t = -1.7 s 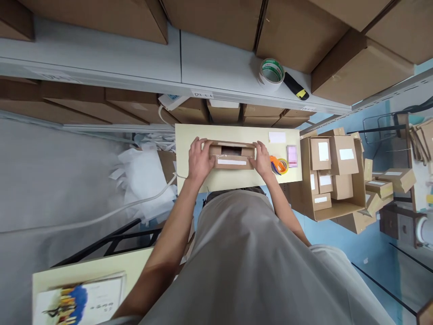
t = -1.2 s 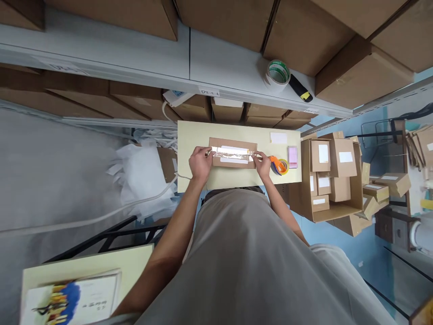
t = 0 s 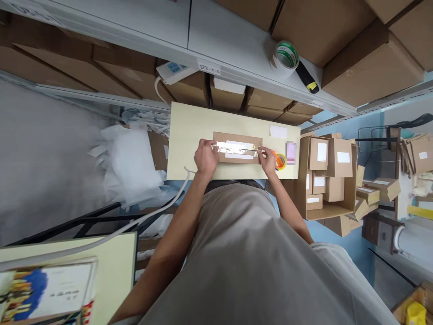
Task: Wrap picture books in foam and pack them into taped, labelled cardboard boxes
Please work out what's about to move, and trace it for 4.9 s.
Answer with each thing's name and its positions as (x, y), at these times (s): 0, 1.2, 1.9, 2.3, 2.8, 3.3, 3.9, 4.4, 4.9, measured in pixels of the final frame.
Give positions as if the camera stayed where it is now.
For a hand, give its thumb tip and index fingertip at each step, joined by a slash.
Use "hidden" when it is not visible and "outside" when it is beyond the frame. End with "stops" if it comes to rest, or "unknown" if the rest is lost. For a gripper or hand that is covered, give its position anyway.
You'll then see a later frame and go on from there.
orange and blue tape dispenser: (279, 161) (278, 142) (250, 147) (239, 152) (237, 158) (248, 151) (242, 145) stops
left hand: (215, 147)/(217, 144) (272, 153)/(269, 151) (234, 150)/(229, 133) (218, 146)/(223, 139) (221, 145)/(220, 147) (208, 141)/(208, 143) (202, 144)/(202, 146) (209, 145)/(207, 148) (206, 144)/(204, 144)
right hand: (259, 150)/(258, 149) (277, 151)/(273, 145) (247, 161)/(245, 153) (238, 168)/(237, 158) (233, 169)/(242, 166) (244, 159)/(258, 161) (236, 153)/(253, 152) (234, 154)/(249, 153) (235, 155)/(249, 153)

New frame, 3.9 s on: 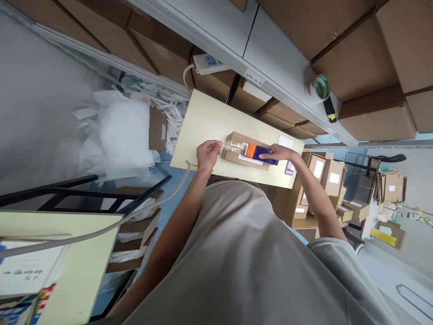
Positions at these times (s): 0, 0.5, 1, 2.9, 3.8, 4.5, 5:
orange and blue tape dispenser: (260, 153) (258, 154) (259, 155) hidden (277, 166) stops
left hand: (222, 143)/(220, 144) (225, 143)/(222, 145) (222, 142)/(219, 141) (229, 146)/(228, 146) (230, 146)/(228, 144) (230, 144)/(230, 138) (222, 166)/(218, 155)

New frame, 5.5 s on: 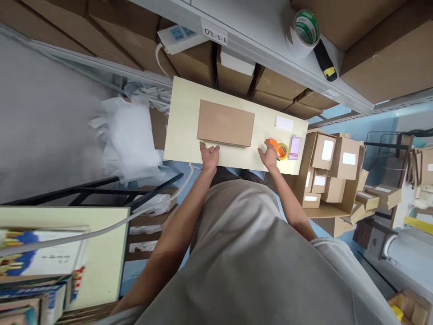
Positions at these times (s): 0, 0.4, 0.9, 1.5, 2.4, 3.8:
orange and blue tape dispenser: (277, 149) (275, 147) (269, 153) (263, 162) (266, 174) (266, 148)
left hand: (219, 145)/(204, 135) (248, 162)/(242, 156) (267, 166)/(262, 162) (263, 173)/(259, 171) (260, 168)/(257, 168) (230, 145)/(229, 144)
right hand: (260, 148)/(263, 142) (272, 154)/(273, 151) (269, 158)/(263, 159) (263, 170)/(259, 169) (268, 183)/(271, 180) (262, 155)/(266, 154)

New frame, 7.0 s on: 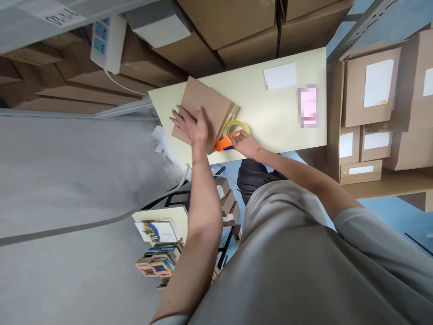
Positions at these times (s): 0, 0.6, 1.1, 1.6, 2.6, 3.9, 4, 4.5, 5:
small cardboard box: (204, 114) (205, 115) (204, 119) (192, 114) (202, 118) (164, 136) (164, 136) (194, 123) (200, 119)
orange and blue tape dispenser: (231, 136) (278, 113) (254, 107) (238, 139) (257, 113) outside outside outside outside
left hand: (203, 108)/(185, 101) (209, 107)/(186, 102) (214, 110)/(191, 98) (230, 118)/(208, 100) (239, 133)/(222, 112) (102, 59)/outside (140, 89)/(122, 50) (221, 138)/(216, 119) (227, 138)/(215, 122)
right hand: (237, 141)/(234, 141) (273, 124)/(276, 118) (255, 117)/(254, 112) (245, 145)/(240, 143) (252, 125)/(254, 122) outside outside (233, 104)/(244, 93) (240, 137)/(237, 136)

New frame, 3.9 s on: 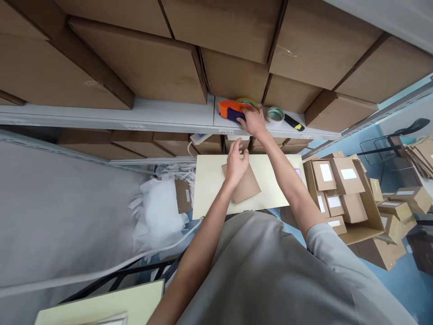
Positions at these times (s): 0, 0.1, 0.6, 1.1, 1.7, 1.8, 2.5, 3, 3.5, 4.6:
small cardboard box: (244, 181) (244, 181) (242, 178) (243, 176) (246, 177) (244, 179) (264, 177) (265, 179) (262, 172) (260, 171)
orange and blue tape dispenser: (237, 110) (236, 110) (236, 119) stops
left hand: (244, 150)/(242, 137) (245, 160)/(244, 148) (254, 189)/(251, 178) (256, 190)/(247, 180) (257, 168)/(248, 160) (255, 159)/(247, 155) (247, 178)/(245, 181) (256, 180)/(251, 180) (251, 188)/(245, 179) (277, 169)/(275, 165)
right hand: (237, 117)/(243, 112) (235, 116)/(241, 110) (270, 170)/(269, 167) (262, 191)/(255, 191) (262, 188)/(255, 196) (261, 188)/(253, 196) (281, 172)/(277, 177) (279, 173)/(273, 174) (279, 180)/(277, 171) (285, 163)/(285, 162)

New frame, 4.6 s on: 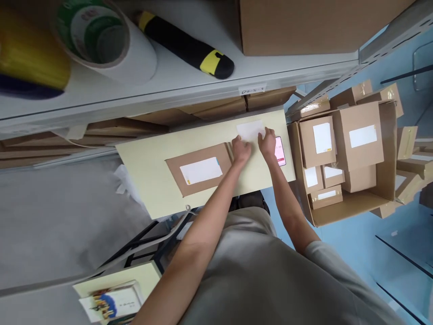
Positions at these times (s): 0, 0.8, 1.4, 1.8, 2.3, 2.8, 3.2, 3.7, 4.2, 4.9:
white shipping label: (251, 131) (251, 128) (270, 124) (270, 124) (291, 131) (238, 167) (195, 202) (137, 229) (105, 249) (56, 251)
left hand: (247, 143)/(245, 136) (245, 128)/(246, 130) (260, 139)/(261, 124) (260, 137)/(262, 123) (265, 140)/(263, 121) (240, 180)/(239, 180) (183, 210)/(191, 202) (141, 228)/(166, 206) (104, 250)/(142, 226) (114, 265)/(136, 243)
right hand: (259, 132)/(262, 128) (253, 125)/(255, 123) (281, 114)/(277, 121) (281, 117)/(277, 122) (296, 129)/(290, 132) (237, 174)/(236, 174) (209, 197)/(214, 187) (160, 256)/(169, 212) (137, 277)/(142, 230) (98, 279)/(113, 221)

